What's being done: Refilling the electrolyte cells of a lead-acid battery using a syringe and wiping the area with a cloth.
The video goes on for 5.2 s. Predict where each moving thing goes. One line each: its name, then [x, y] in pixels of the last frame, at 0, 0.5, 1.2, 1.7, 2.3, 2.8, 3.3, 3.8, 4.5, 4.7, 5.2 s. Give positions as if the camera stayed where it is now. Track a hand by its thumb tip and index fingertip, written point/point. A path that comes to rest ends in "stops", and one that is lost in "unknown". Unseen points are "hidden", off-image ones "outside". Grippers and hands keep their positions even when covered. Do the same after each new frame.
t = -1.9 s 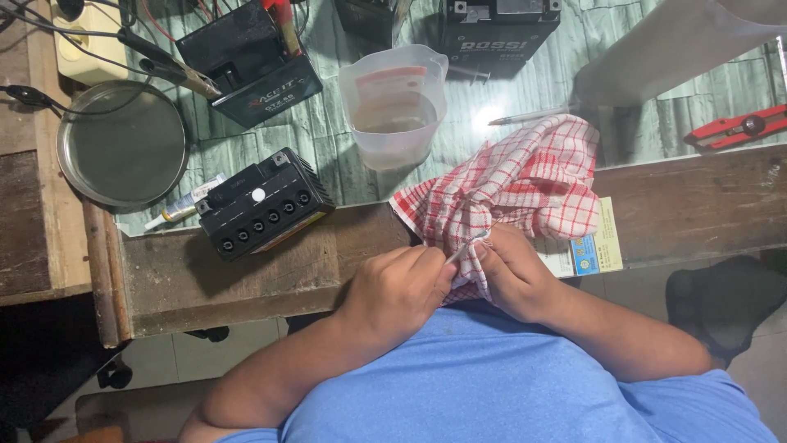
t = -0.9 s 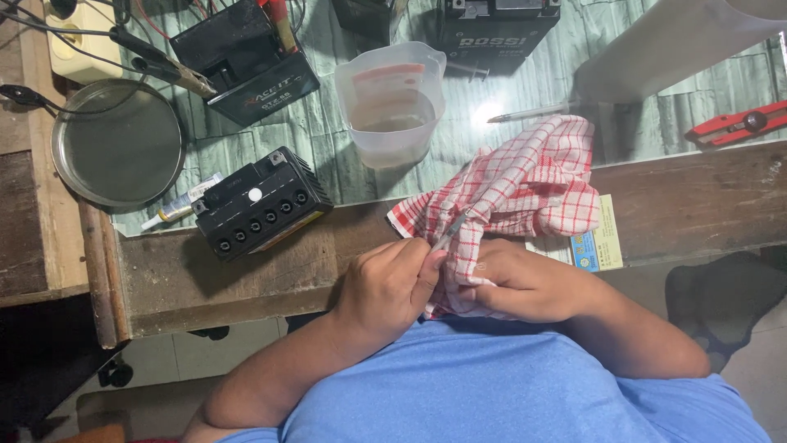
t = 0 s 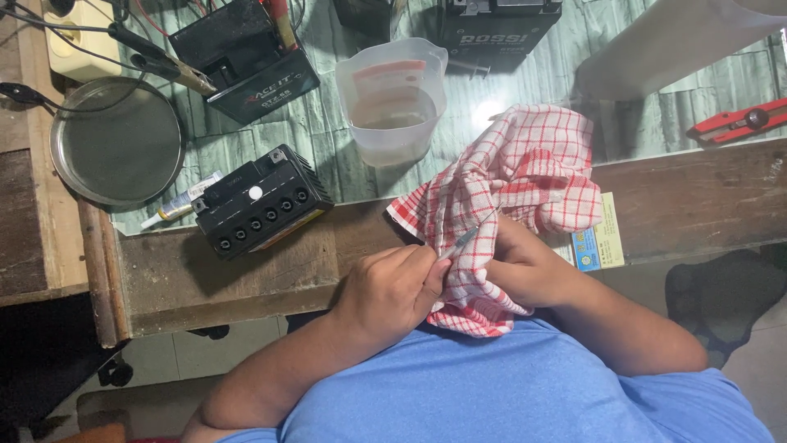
red and white checkered cloth: [502, 197] [503, 199] [501, 196] [506, 199] [512, 211] [509, 209] [508, 203] [508, 209] [504, 202] [505, 199] [504, 177]
thin plastic syringe with needle: [451, 252] hidden hidden hidden hidden hidden hidden hidden hidden hidden [436, 241]
left hand: [443, 259]/[427, 284] [429, 262]/[429, 280] [417, 253]/[422, 271] [440, 262]/[437, 289] [457, 284]/[452, 320] [460, 279]/[441, 311] [450, 267]/[440, 292] [464, 270]/[446, 325] [453, 272]/[444, 301] [439, 264]/[446, 274] [433, 263]/[408, 286]
right hand: [468, 267]/[454, 252] [474, 240]/[461, 269] [474, 220]/[482, 255] [489, 229]/[479, 268] [496, 255]/[489, 273] [505, 265]/[486, 278] [503, 234]/[484, 268] [509, 257]/[487, 266] [494, 253]/[467, 265] [495, 254]/[467, 265] [489, 248]/[534, 221]

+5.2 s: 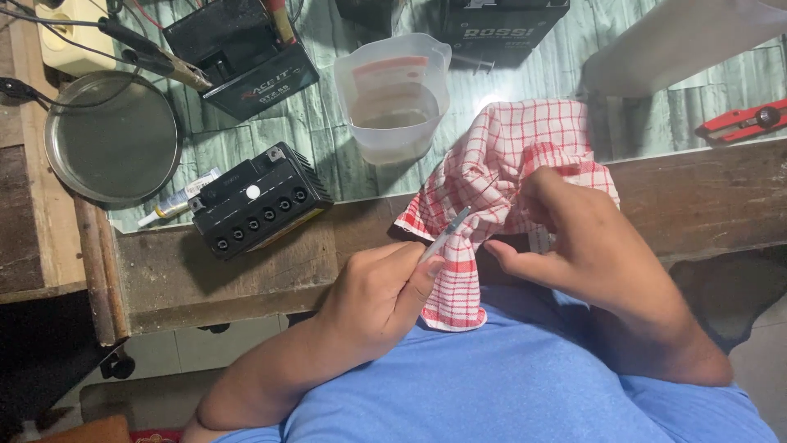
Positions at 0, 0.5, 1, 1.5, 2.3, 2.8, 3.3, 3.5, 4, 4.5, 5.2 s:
thin plastic syringe with needle: [438, 244] [451, 247] [472, 277] [471, 310] [468, 312] [463, 309] [460, 308] [458, 305] [453, 294] [497, 227] [503, 230]
small black battery with six open cells: [261, 201] [261, 201] [261, 201] [261, 201] [261, 201] [261, 201] [261, 201] [261, 201] [261, 201] [261, 201] [353, 226]
left hand: [434, 267]/[409, 289] [445, 270]/[426, 285] [424, 253]/[455, 230] [419, 309]/[451, 302] [423, 307]/[445, 299] [420, 304]/[438, 300] [420, 298]/[436, 297] [422, 295]/[437, 292] [424, 292]/[431, 279] [353, 283]/[311, 308] [365, 259]/[311, 194]
right hand: [492, 250]/[538, 223] [467, 256]/[453, 242] [474, 271]/[479, 299] [464, 294]/[489, 323] [460, 299]/[483, 324] [455, 298]/[486, 325] [458, 295]/[478, 328] [459, 294]/[475, 327] [453, 287]/[439, 297] [499, 240]/[510, 212] [492, 246]/[487, 228]

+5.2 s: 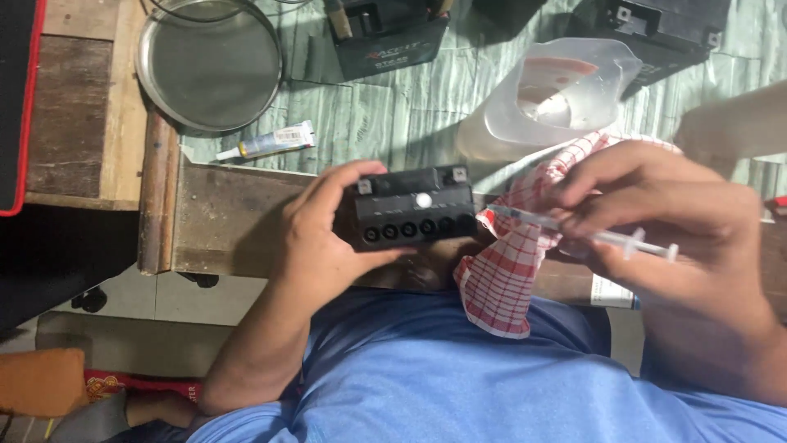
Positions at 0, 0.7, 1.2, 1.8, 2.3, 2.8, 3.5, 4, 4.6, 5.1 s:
thin plastic syringe with needle: [584, 233] [559, 218] [503, 224] [472, 209] [472, 214] [472, 218] [472, 223] [474, 222] [472, 226] [472, 233]
left hand: [409, 245]/[376, 170] [421, 249]/[390, 173] [428, 250]/[390, 173] stops
right hand: [569, 247]/[568, 228] [521, 224]/[555, 198] [481, 230]/[493, 214] [463, 225]/[463, 204] [465, 227]/[462, 209] [465, 233]/[459, 214] [466, 237]/[460, 221] [461, 241]/[464, 222] [472, 234]/[453, 225] [466, 244]/[453, 231]

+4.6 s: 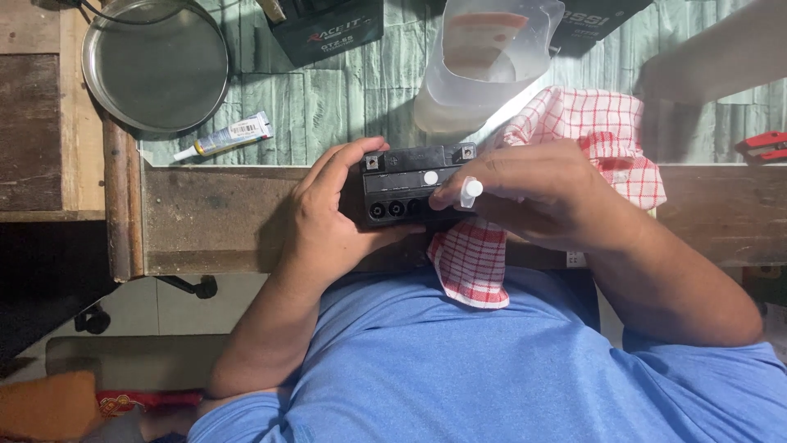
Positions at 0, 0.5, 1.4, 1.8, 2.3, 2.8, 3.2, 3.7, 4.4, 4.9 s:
thin plastic syringe with needle: [465, 196] [466, 203] [468, 207] [469, 207] [471, 204] [644, 243] [575, 295] [553, 289] [517, 251] [515, 271]
small black battery with six open cells: [419, 186] [420, 185] [421, 186] [419, 185] [419, 186] [398, 176] [388, 169] stops
left hand: [425, 225]/[381, 143] [424, 224]/[381, 143] [425, 224]/[383, 145] [425, 224]/[382, 145] [425, 225]/[382, 146] [401, 215]/[359, 137] [463, 294]/[447, 229] [483, 278]/[502, 256] [490, 239]/[501, 226] [493, 259]/[511, 249]
right hand: [465, 204]/[445, 196] [460, 215]/[446, 202] [463, 221]/[456, 199] [465, 221]/[455, 202] [463, 221]/[452, 197] [647, 250]/[638, 246] [591, 313]/[585, 309] [563, 309]/[560, 302] [520, 252]/[503, 295] [512, 266]/[539, 291]

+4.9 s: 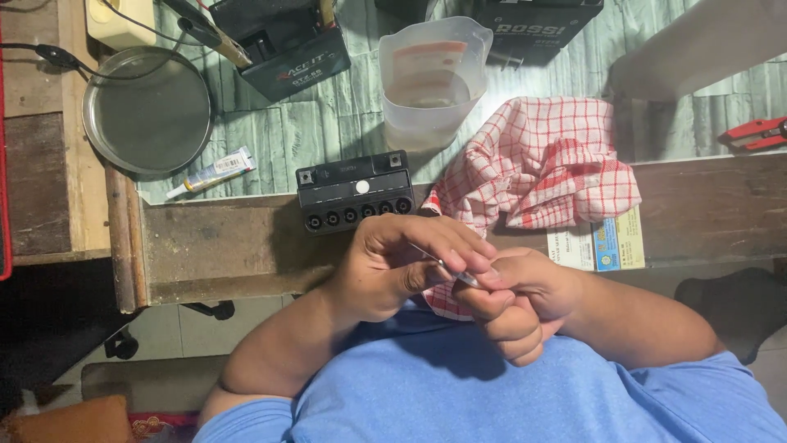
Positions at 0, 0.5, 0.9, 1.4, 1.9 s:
thin plastic syringe with needle: [475, 284] [462, 276] [475, 271] [546, 240] [505, 259]
left hand: [441, 276]/[459, 265] [442, 266]/[451, 263] [453, 269]/[470, 250] [448, 282]/[460, 271] [459, 249]/[489, 229]
right hand: [479, 278]/[510, 301] [469, 278]/[494, 315] [482, 267]/[499, 307] [549, 241]/[536, 270] [514, 266]/[518, 295]

